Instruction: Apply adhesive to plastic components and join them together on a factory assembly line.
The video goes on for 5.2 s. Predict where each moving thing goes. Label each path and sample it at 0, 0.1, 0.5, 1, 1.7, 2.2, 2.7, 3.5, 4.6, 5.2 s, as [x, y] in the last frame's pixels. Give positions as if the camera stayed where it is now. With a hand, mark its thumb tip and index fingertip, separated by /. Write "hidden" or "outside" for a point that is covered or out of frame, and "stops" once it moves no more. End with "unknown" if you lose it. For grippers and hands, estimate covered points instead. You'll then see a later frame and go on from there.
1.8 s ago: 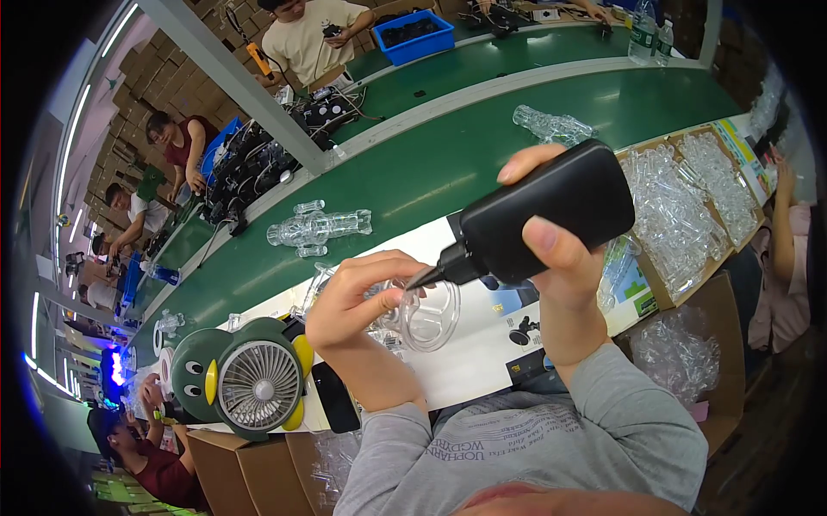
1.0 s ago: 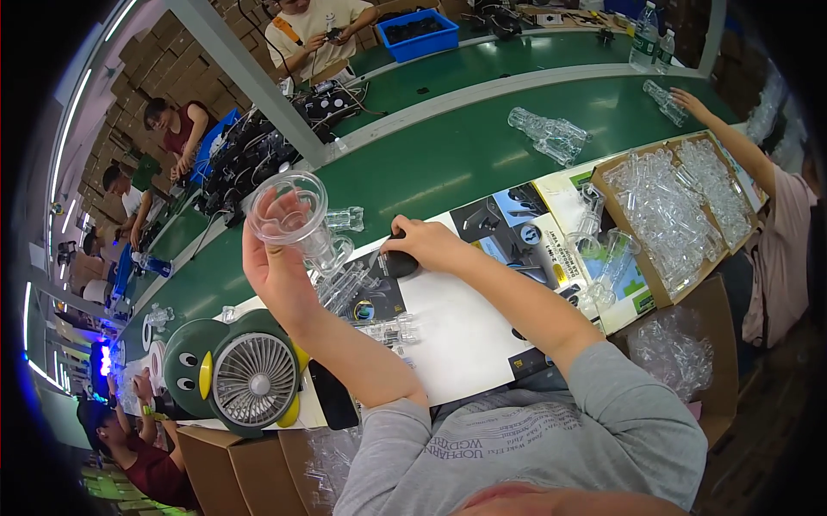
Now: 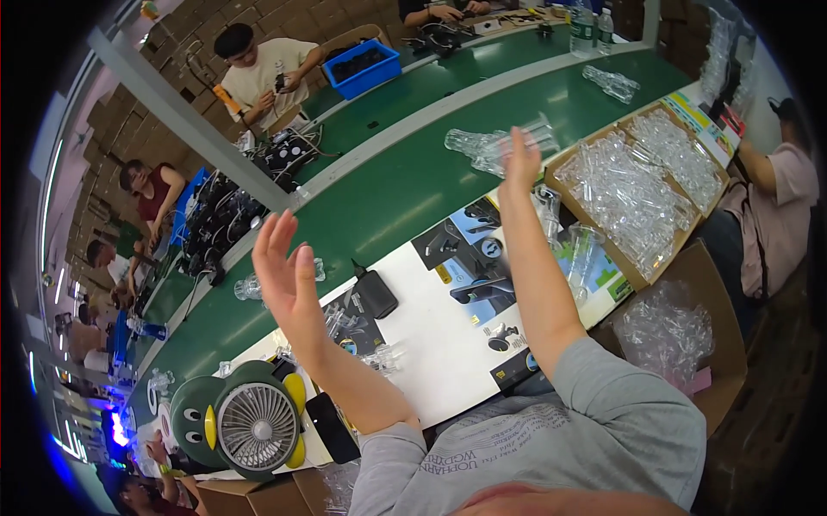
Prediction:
clear plastic legs piece with round rim: [530, 144] [527, 149] [490, 159] [443, 146] [340, 265] [350, 316] [356, 324] [357, 329] [372, 330] [367, 319]
clear plastic figure body with arms: [483, 148] [481, 150] [462, 149] [372, 136] [280, 275] [278, 322] [290, 330] [288, 338] [284, 426] [290, 418]
left hand: [305, 246]/[273, 215] [312, 245]/[282, 213] [317, 245]/[291, 213] [319, 221]/[316, 198] [223, 291]/[234, 258] [200, 357]/[190, 301] [204, 375]/[190, 304] [209, 379]/[188, 312] [198, 494]/[199, 489] [200, 471]/[210, 462]
right hand: [516, 128]/[522, 129] [516, 136]/[523, 136] [480, 149]/[485, 150] [439, 137]/[434, 128] [401, 287]/[365, 246] [404, 340]/[378, 290] [410, 349]/[378, 306] [413, 363]/[376, 314] [361, 388]/[336, 367] [370, 370]/[337, 356]

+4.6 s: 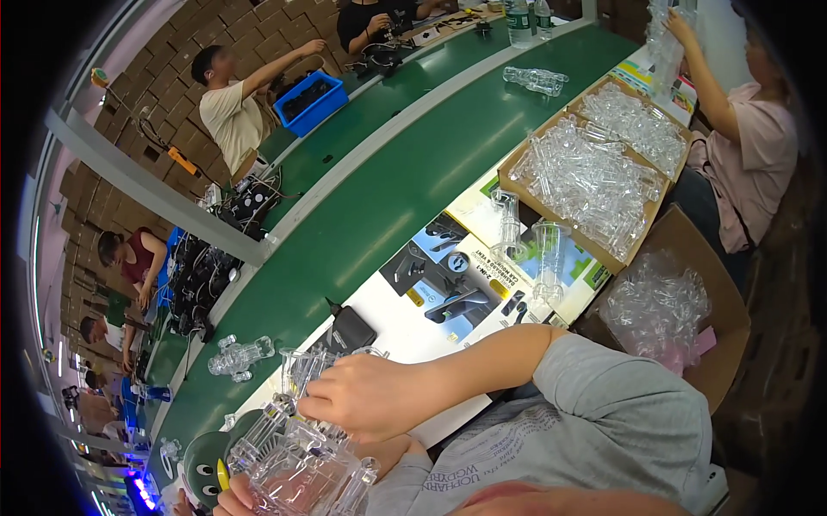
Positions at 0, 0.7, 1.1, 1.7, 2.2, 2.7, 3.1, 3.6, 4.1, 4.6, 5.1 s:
black glue bottle: [351, 330] [351, 330] [351, 330] [351, 330] [351, 330] [351, 330] [351, 330] [351, 330] [351, 330] [351, 330] [341, 299]
clear plastic legs piece with round rim: [326, 377] [317, 367] [309, 363] [269, 388] [374, 228] [392, 203] [378, 204] [316, 250] stops
clear plastic figure body with arms: [292, 464] [293, 456] [279, 446] [278, 441] [316, 243] [348, 234] [342, 238] [281, 277] stops
clear plastic legs piece with round rim: [375, 389] [375, 389] [375, 389] [375, 389] [375, 389] [375, 389] [375, 389] [375, 389] [316, 317] [223, 361] [251, 326]
left hand: outside [218, 515]/[226, 506] outside/[198, 480] outside/[188, 464] [224, 496]/[214, 492] unknown
right hand: [351, 421]/[322, 405] [356, 403]/[322, 395] [349, 395]/[315, 382] [346, 384]/[313, 364] [375, 236]/[366, 217] [401, 216]/[384, 198] [401, 209]/[372, 193] [381, 367]/[353, 347] [342, 365]/[312, 320] [353, 312]/[329, 318] [356, 297]/[332, 290]

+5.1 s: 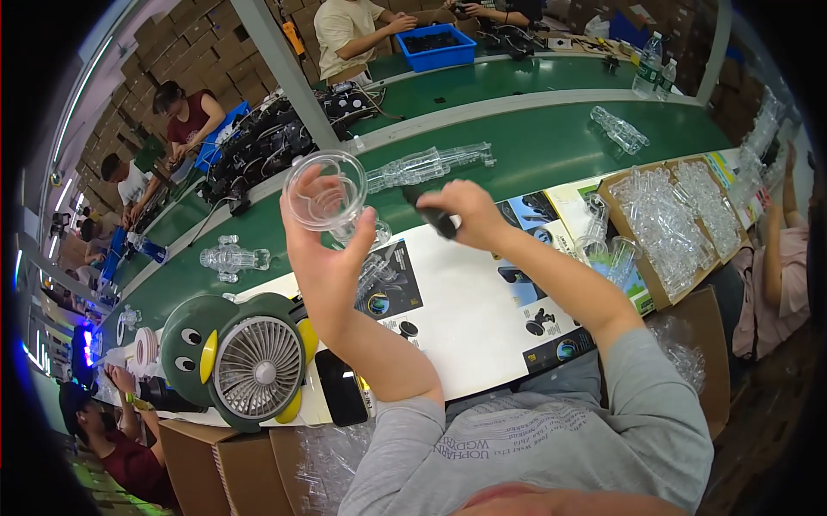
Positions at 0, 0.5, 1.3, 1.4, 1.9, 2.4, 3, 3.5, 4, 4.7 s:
black glue bottle: [435, 217] [577, 137] [608, 194] [607, 192] [605, 194] [604, 194] [603, 193] [608, 190] [612, 184] [612, 176]
clear plastic legs piece with round rim: [332, 200] [382, 179] [407, 200] [409, 200] [407, 203] [405, 206] [409, 212] [409, 214] [403, 218] [408, 212]
left hand: [372, 211]/[313, 169] [420, 196]/[370, 152] [453, 186]/[406, 148] [455, 186]/[405, 149] unknown
right hand: [442, 224]/[428, 205] [575, 136]/[572, 107] [584, 210]/[575, 152] stops

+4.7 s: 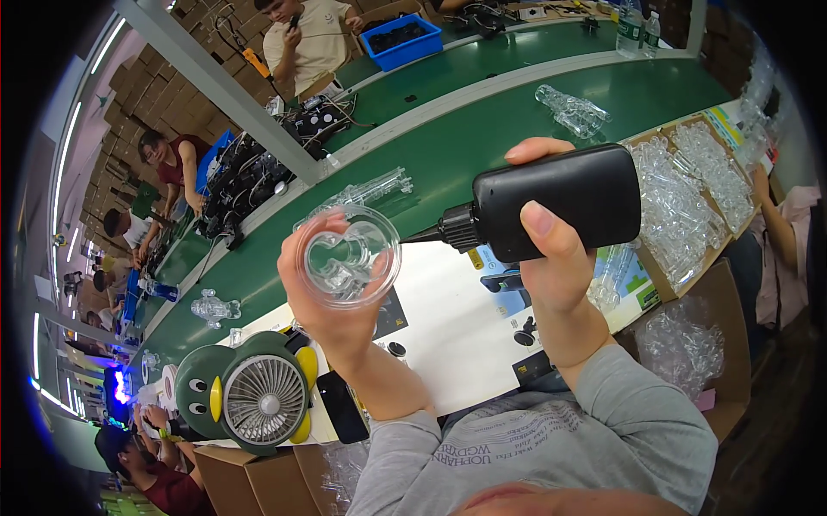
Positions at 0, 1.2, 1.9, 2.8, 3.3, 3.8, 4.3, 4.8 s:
black glue bottle: [549, 204] hidden [550, 196] [561, 193] [558, 192] [556, 190] [459, 187] [397, 279]
clear plastic legs piece with round rim: [349, 258] [356, 267] [353, 253] [357, 247] [362, 252] [369, 256] [305, 243] [282, 250]
left hand: [395, 250]/[316, 217] [397, 250]/[327, 218] [382, 263]/[325, 226] [356, 262]/[311, 218] [348, 260]/[324, 217] [350, 261]/[334, 219] [289, 253]/[276, 219] [265, 261]/[251, 225]

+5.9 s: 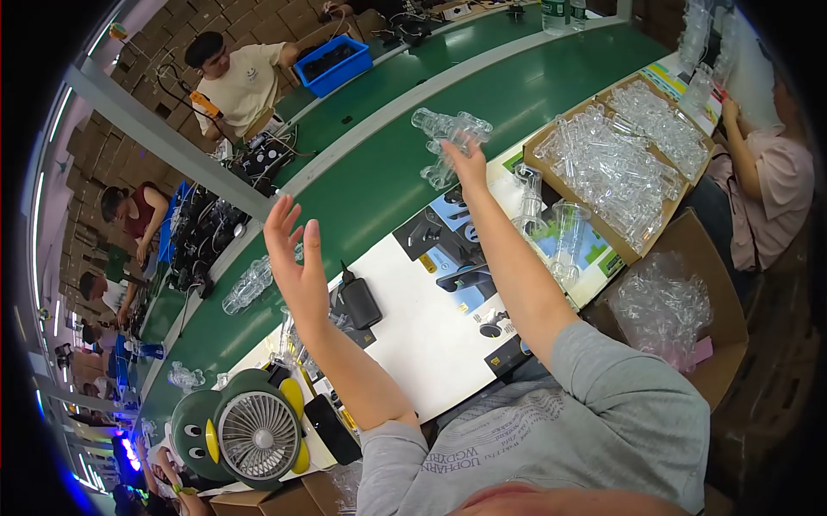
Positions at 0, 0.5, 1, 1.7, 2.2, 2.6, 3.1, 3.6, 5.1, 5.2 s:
clear plastic legs piece with round rim: [455, 155] [422, 154] [362, 251] [369, 278] [367, 282] [366, 286] [361, 297] [339, 317] [377, 216] [381, 205]
clear plastic figure body with arms: [447, 128] [397, 135] [295, 222] [250, 311] [262, 314] [262, 314] [257, 338] [258, 373] [286, 240] [296, 230]
left hand: [315, 217]/[288, 194] [305, 217]/[294, 198] [251, 245]/[276, 220] [192, 367]/[189, 311] [193, 376]/[187, 315] [194, 378]/[189, 313] [200, 418]/[176, 350] [212, 454]/[178, 389] [185, 344]/[176, 320] [180, 358]/[170, 336]
right hand: [448, 140]/[461, 129] [422, 140]/[421, 133] [368, 267]/[333, 233] [388, 295]/[342, 250] unknown

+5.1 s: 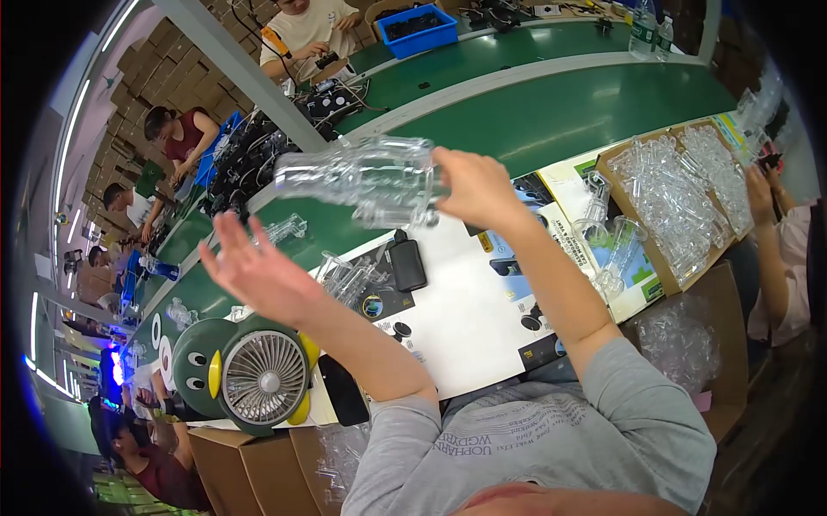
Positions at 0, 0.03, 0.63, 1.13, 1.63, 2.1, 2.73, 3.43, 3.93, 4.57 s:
black glue bottle: [406, 264] [406, 264] [406, 264] [406, 264] [406, 264] [406, 264] [405, 271] [509, 121] [571, 164] [563, 174]
clear plastic legs piece with round rim: [447, 183] [452, 174] [507, 130] [497, 137] [491, 142] stops
clear plastic figure body with arms: [366, 178] [376, 172] [446, 154] [444, 158] [433, 163] stops
clear plastic legs piece with round rim: [596, 206] [596, 206] [596, 206] [596, 206] [587, 216] [461, 227] [278, 263] [341, 215] [388, 185] [394, 193]
left hand: [219, 264]/[213, 238] [208, 279]/[200, 255] [197, 341]/[187, 323] [195, 330]/[188, 316] [207, 305]/[202, 291] [456, 239]/[433, 178] [285, 245]/[263, 210] [382, 222]/[336, 180] [410, 202]/[362, 164] [413, 209]/[362, 172]
right hand: [442, 199]/[434, 172] [451, 188]/[443, 162] [499, 151]/[476, 127] [544, 168]/[519, 147] [595, 216]/[575, 210] [437, 258]/[420, 213] [410, 265]/[396, 269] [480, 149]/[509, 79] [560, 164]/[557, 113] [542, 178]/[548, 123]

